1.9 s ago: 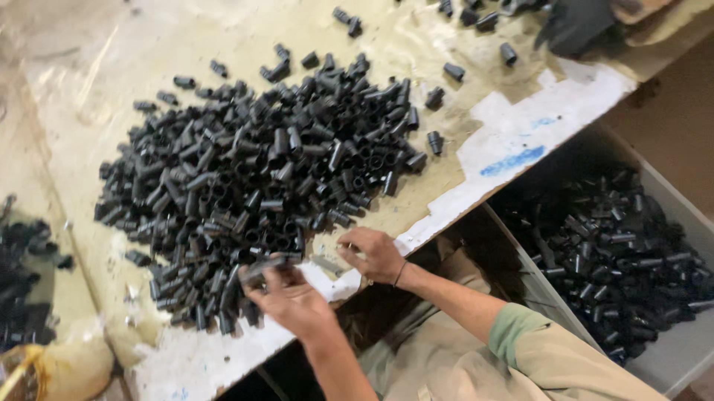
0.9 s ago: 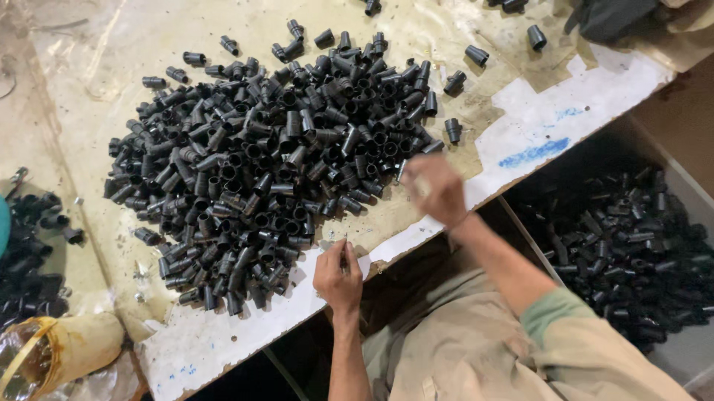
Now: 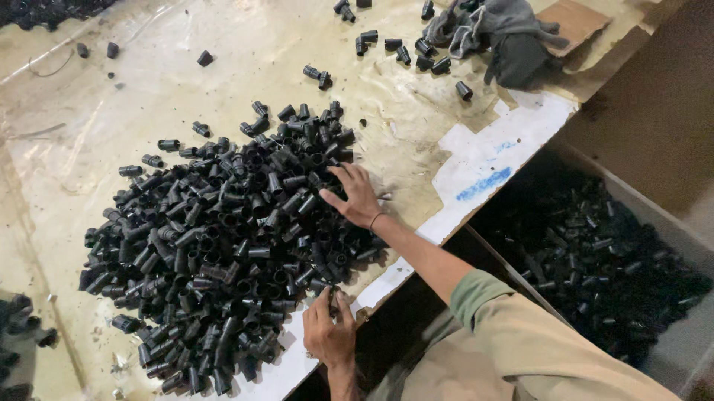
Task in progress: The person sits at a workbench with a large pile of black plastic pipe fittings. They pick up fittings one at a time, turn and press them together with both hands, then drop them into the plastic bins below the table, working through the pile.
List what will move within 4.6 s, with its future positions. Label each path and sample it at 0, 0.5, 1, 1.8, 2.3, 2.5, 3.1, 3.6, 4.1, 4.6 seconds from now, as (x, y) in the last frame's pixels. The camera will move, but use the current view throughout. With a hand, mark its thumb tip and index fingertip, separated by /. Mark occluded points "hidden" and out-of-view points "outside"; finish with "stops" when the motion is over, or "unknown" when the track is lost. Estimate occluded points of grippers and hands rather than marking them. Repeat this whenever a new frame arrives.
stack of black plastic fittings: hidden hidden (334, 266) (353, 244) (358, 292) (352, 296) (364, 280) (361, 292) (356, 304) (355, 305)
left hand: (337, 295)/(327, 288) (341, 291)/(324, 284) (345, 297)/(328, 286) (343, 294)/(325, 288) (350, 304)/(333, 292) (350, 306)/(330, 292) (344, 304)/(323, 295) (348, 305)/(328, 296) (352, 309)/(331, 299) (354, 315)/(340, 296)
right hand: (314, 186)/(323, 159) (306, 196)/(318, 166) (334, 269)/(330, 257) (347, 256)/(353, 229) (351, 310)/(344, 278) (347, 316)/(338, 284) (358, 290)/(361, 269) (357, 303)/(357, 283) (355, 310)/(347, 296) (358, 314)/(345, 295)

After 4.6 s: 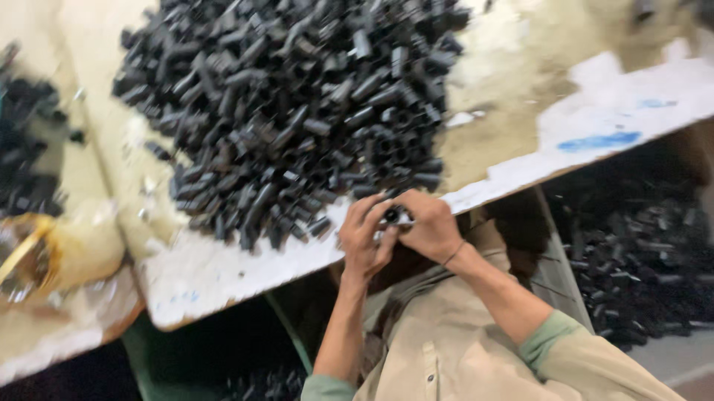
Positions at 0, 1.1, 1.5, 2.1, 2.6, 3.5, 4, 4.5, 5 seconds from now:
stack of black plastic fittings: (397, 215) (390, 211) (387, 210) (391, 209) (401, 199) (402, 204) (402, 203) (390, 214) (397, 212)
black plastic fitting: hidden hidden hidden hidden hidden hidden (374, 214) (349, 203) (343, 205)
left hand: (394, 225)/(389, 201) (389, 217)/(381, 199) (379, 216)/(370, 200) (392, 217)/(377, 194) (390, 212)/(386, 188) (392, 216)/(388, 188) (380, 208)/(373, 195) (342, 210)/(334, 195) (337, 215)/(339, 194)
right hand: (396, 225)/(391, 202) (392, 213)/(387, 200) (393, 214)/(391, 198) (382, 213)/(391, 194) (386, 203)/(403, 188) (385, 205)/(401, 194) (386, 206)/(404, 192) (378, 215)/(389, 200) (378, 206)/(394, 201)

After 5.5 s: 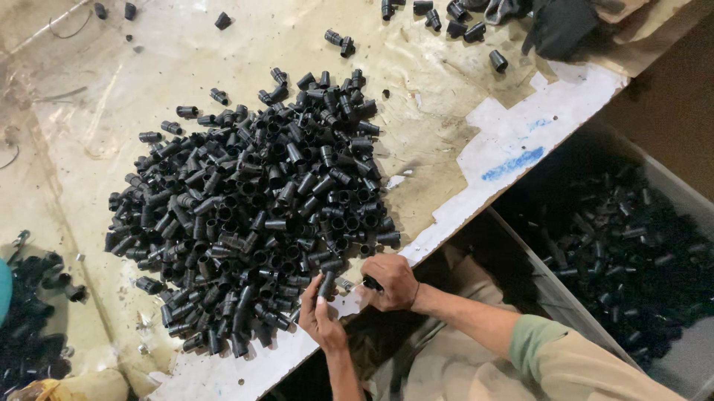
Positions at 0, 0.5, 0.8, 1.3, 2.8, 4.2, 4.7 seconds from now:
stack of black plastic fittings: (371, 283) (369, 279) (369, 282) (364, 284) (384, 267) (383, 272) (364, 279)
black plastic fitting: (327, 285) (329, 281) (341, 285) (351, 283) hidden hidden hidden
black plastic fitting: hidden hidden hidden hidden hidden (351, 278) (335, 280)
left hand: (320, 299)/(319, 277) (331, 288)/(322, 274) (345, 290)/(332, 279) (351, 287)/(346, 275) (344, 294)/(327, 271) (348, 278)/(341, 265) (333, 293)/(326, 285)
right hand: (357, 285)/(367, 275) (351, 281)/(365, 270) (353, 281)/(362, 271) (353, 290)/(363, 274) (380, 274)/(380, 257) (378, 282)/(377, 258) (355, 289)/(358, 273)

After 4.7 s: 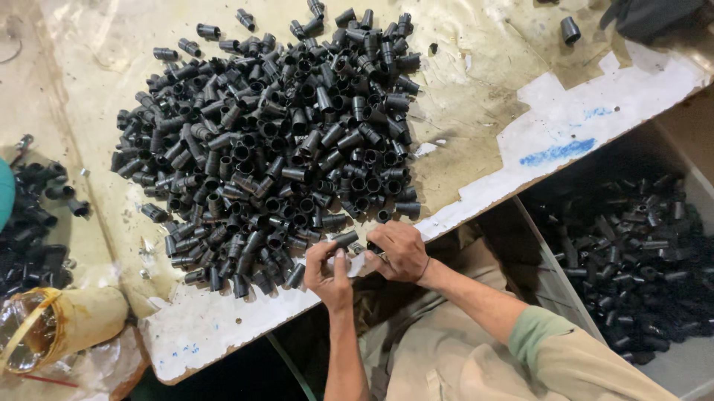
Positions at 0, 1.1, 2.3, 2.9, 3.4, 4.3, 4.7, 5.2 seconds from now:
stack of black plastic fittings: (376, 245) (370, 242) (399, 235) (383, 244) (392, 238) (406, 228) (421, 223) outside
black plastic fitting: (345, 241) (360, 243) hidden hidden hidden hidden hidden hidden
black plastic fitting: hidden hidden (366, 227) (373, 248) hidden hidden hidden hidden
left hand: (341, 252)/(335, 244) (353, 260)/(343, 242) (377, 226)/(362, 214) (365, 245)/(365, 246) (395, 222)/(391, 221) (406, 250)/(390, 228) (388, 247)/(382, 229) (406, 248)/(399, 233)
right hand: (366, 253)/(370, 238) (358, 256)/(365, 232) (397, 243)/(392, 230) (378, 253)/(381, 235) (391, 244)/(389, 228) (411, 232)/(402, 227) (429, 222)/(413, 225) outside/(680, 242)

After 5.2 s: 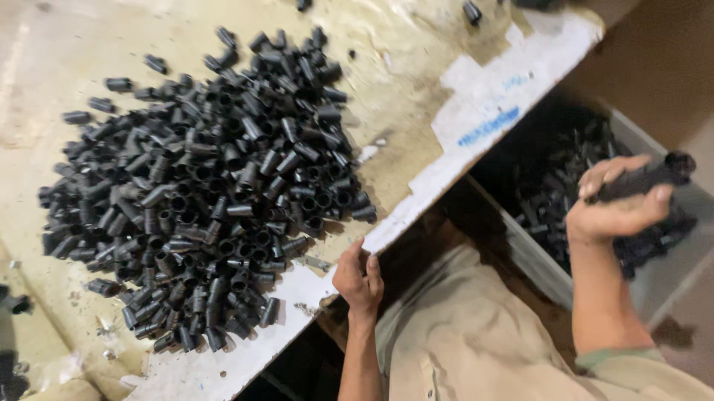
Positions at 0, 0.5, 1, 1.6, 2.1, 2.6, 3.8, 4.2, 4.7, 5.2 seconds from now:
stack of black plastic fittings: (641, 180) (534, 217) (662, 172) (512, 205) (652, 139) (507, 207) (696, 136) (594, 137) hidden hidden
left hand: (372, 252)/(361, 239) (378, 252)/(369, 241) (379, 246)/(373, 240) (381, 247)/(375, 242) (380, 247)/(375, 242) (381, 248)/(375, 244) (382, 242)/(375, 242) (383, 241)/(377, 240) (376, 248)/(373, 249) (325, 250)/(319, 246)
right hand: (671, 190)/(609, 183) (556, 184)/(528, 201) outside/(668, 158) (522, 166)/(513, 179) (669, 130)/(635, 122) (507, 170)/(503, 170) (657, 129)/(702, 111) (589, 122)/(623, 113) (511, 145)/(517, 139) (304, 159)/(314, 130)

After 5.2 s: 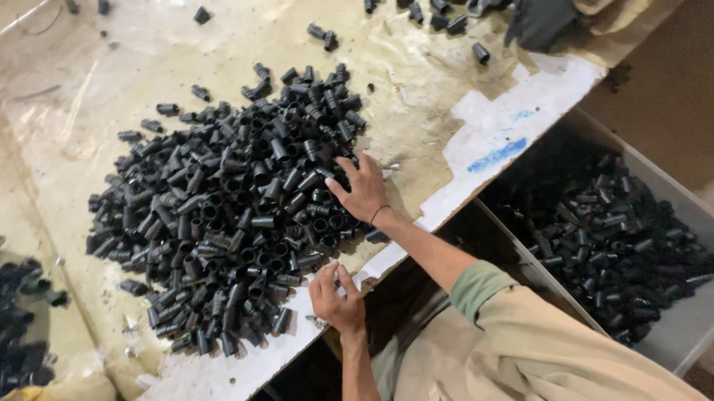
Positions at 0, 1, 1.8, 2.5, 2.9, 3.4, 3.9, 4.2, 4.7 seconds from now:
short stack of black plastic fittings: hidden (332, 180) (387, 203) (396, 234) (382, 242) (407, 305) (385, 281) (396, 235) (399, 240)
black plastic fitting: hidden (378, 267) (379, 268) (372, 265) (358, 265) (387, 311) (366, 298) (357, 337) hidden
left hand: (339, 266)/(334, 262) (356, 252)/(336, 242) (393, 273)/(372, 258) (382, 267)/(364, 257) (368, 268)/(351, 260) (381, 308)/(379, 294) (376, 300)/(367, 283) (364, 336)/(350, 322) (303, 392)/(281, 391)
right hand: (325, 180)/(335, 154) (338, 189)/(333, 175) (372, 214)/(372, 190) (378, 235)/(388, 226) (365, 240)/(376, 233) (393, 309)/(394, 298) (371, 289)/(371, 278) (376, 240)/(380, 232) (380, 240)/(389, 235)

